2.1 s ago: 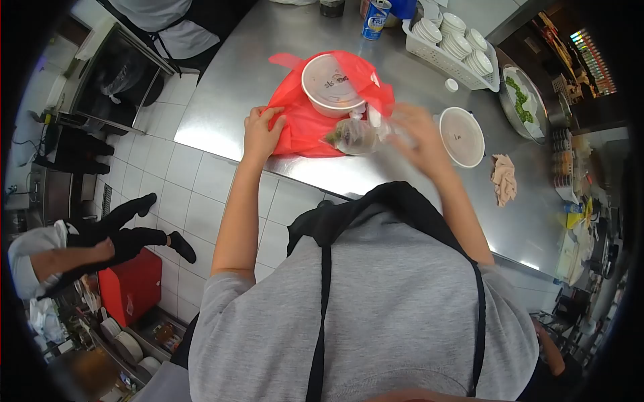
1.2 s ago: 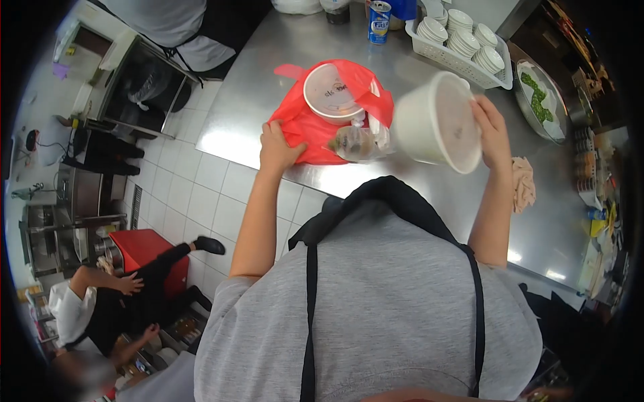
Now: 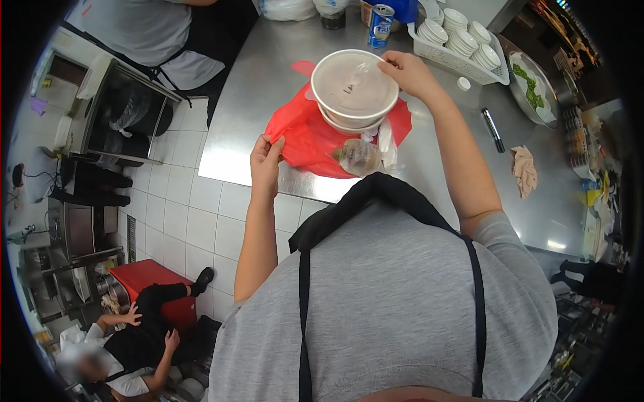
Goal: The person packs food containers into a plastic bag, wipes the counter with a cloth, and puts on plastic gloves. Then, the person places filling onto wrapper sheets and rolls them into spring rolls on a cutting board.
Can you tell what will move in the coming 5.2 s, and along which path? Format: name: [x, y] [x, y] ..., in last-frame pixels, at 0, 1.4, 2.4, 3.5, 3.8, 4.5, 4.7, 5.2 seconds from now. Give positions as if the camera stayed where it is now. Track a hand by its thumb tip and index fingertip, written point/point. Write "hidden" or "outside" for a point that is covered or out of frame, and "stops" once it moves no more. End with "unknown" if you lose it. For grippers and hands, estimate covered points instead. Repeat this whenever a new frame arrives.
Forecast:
white lidded food container: [354, 86] [353, 51] stops
black and silver marker: [492, 130] [492, 122] [494, 125] [423, 61] stops
peach cleaning cloth: [523, 171] [523, 171] [523, 171] [455, 142] [450, 147] [450, 147] [450, 147] [462, 146]
small white sauce cup: [463, 83] [463, 83] [463, 83] [463, 83] [464, 84] [457, 37] [442, 27] hidden
left hand: [282, 136]/[282, 136] [322, 171]/[318, 143] [370, 139]/[363, 110] [357, 158]/[355, 137] stops
right hand: [380, 65]/[380, 68] [482, 134]/[491, 125] [491, 134]/[499, 128] [460, 133]/[458, 125] [468, 87]/[471, 79] [456, 38]/[458, 29] [441, 30]/[448, 24] [476, 142]/[475, 131]

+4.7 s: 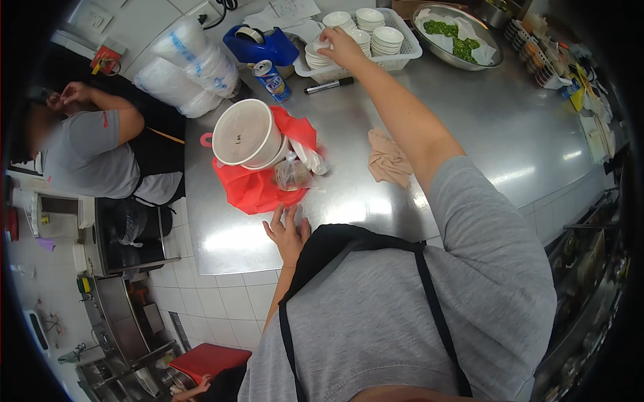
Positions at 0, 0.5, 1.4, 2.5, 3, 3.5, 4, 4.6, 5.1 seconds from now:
peach cleaning cloth: [388, 159] [404, 149] [371, 229] [527, 268] [514, 157] [507, 153] [506, 142] stops
left hand: [304, 220]/[293, 207] [305, 219]/[295, 205] [374, 243]/[373, 209] [536, 277]/[546, 257] [525, 125]/[525, 105] [541, 136]/[543, 114] unknown
right hand: [317, 51]/[322, 40] [414, 138]/[407, 128] [378, 233]/[383, 225] [553, 279]/[555, 272] [568, 152]/[571, 139] [542, 252]/[543, 255] [556, 257]/[555, 260] [572, 224]/[570, 225] [583, 209]/[583, 210]

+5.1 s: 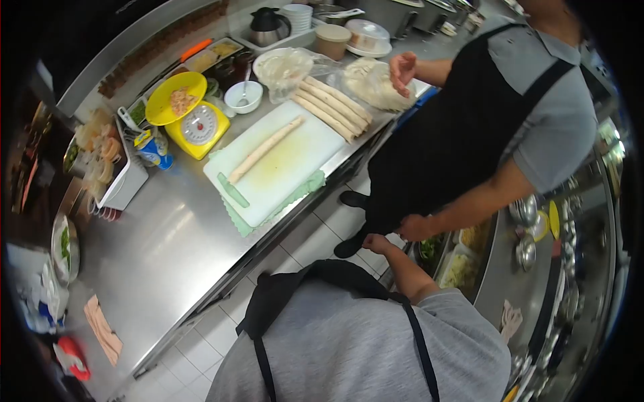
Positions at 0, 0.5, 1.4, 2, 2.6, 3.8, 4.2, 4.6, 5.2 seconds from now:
long spring roll: [266, 149] [266, 149] [266, 149] [266, 149] [266, 149] [276, 144] [228, 127] [208, 137] [206, 141]
left hand: [121, 238]/[104, 221] [94, 256]/[77, 241] unknown
right hand: [360, 246]/[364, 244] [307, 208]/[276, 131] unknown

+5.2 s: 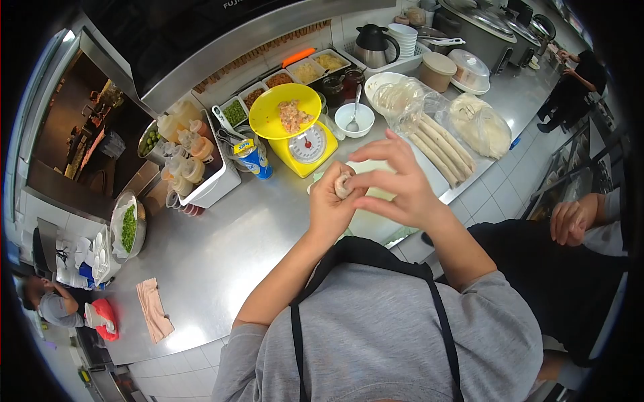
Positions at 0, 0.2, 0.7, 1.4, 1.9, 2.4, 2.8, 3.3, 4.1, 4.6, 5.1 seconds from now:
long spring roll: [343, 185] [342, 185] [342, 189] [342, 187] [344, 182] [337, 190] [325, 162] [354, 164] [345, 184] [358, 195] [356, 197]
left hand: [367, 178]/[353, 183] [368, 172]/[358, 179] [368, 182]/[357, 187] [363, 179]/[350, 183] [361, 175]/[350, 179] [358, 160]/[343, 165] [331, 127]/[320, 140] [339, 215]/[337, 195] [367, 183]/[359, 182] [374, 190]/[367, 183] [380, 194]/[375, 189]
right hand: [358, 208]/[351, 178] [358, 203]/[349, 174] [372, 224]/[349, 187] [362, 222]/[343, 185] [364, 221]/[339, 186] [358, 211]/[335, 169] [356, 170]/[330, 186] [360, 155]/[356, 129] [359, 213]/[357, 182] [358, 192]/[360, 180] [371, 199]/[362, 191]

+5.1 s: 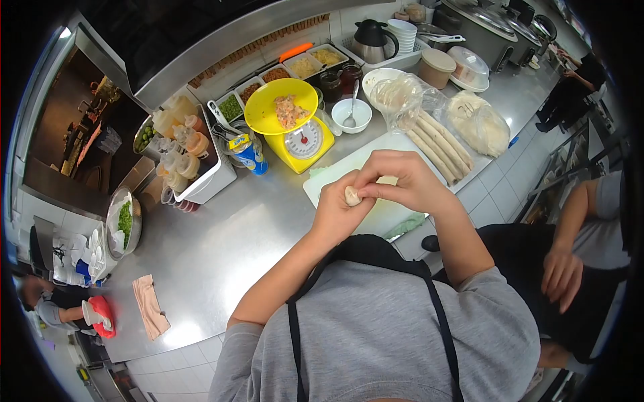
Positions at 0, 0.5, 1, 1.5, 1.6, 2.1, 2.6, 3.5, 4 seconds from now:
long spring roll: [352, 196] [344, 192] [344, 192] [346, 192] [343, 191] [363, 187] [364, 185] [422, 173] [468, 134]
left hand: [376, 192]/[371, 187] [364, 191]/[353, 193] [367, 189]/[351, 194] [369, 188]/[355, 192] [368, 183]/[353, 190] [307, 176]/[295, 171] [367, 204]/[359, 177] [406, 175]/[414, 166] [455, 129]/[464, 125]
right hand: [367, 198]/[358, 190] [360, 215]/[352, 196] [362, 215]/[354, 190] [351, 224]/[356, 194] [354, 227]/[351, 192] [393, 197]/[386, 164] [365, 203]/[366, 171] [432, 192]/[435, 177] [476, 153]/[477, 145]

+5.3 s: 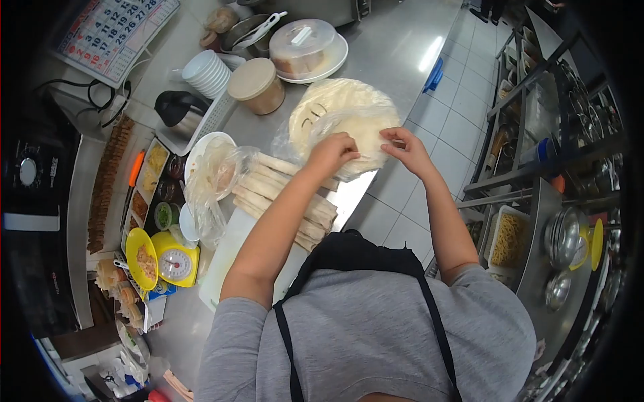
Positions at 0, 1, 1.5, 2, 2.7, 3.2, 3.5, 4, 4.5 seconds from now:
left hand: [357, 157]/[352, 150] [362, 155]/[358, 149] [206, 221]/[209, 225] [195, 198]/[193, 187] [146, 238]/[146, 202] [134, 236]/[152, 205] [152, 224]/[160, 208] [184, 202]/[204, 199] [202, 215]/[201, 207]
right hand: [383, 149]/[383, 138] [371, 172]/[371, 166] [287, 218]/[280, 211] [202, 250]/[194, 246] [196, 311]/[192, 309] [218, 170]/[208, 163] [188, 172]/[202, 153] [187, 147]/[162, 154] [194, 135]/[159, 138]

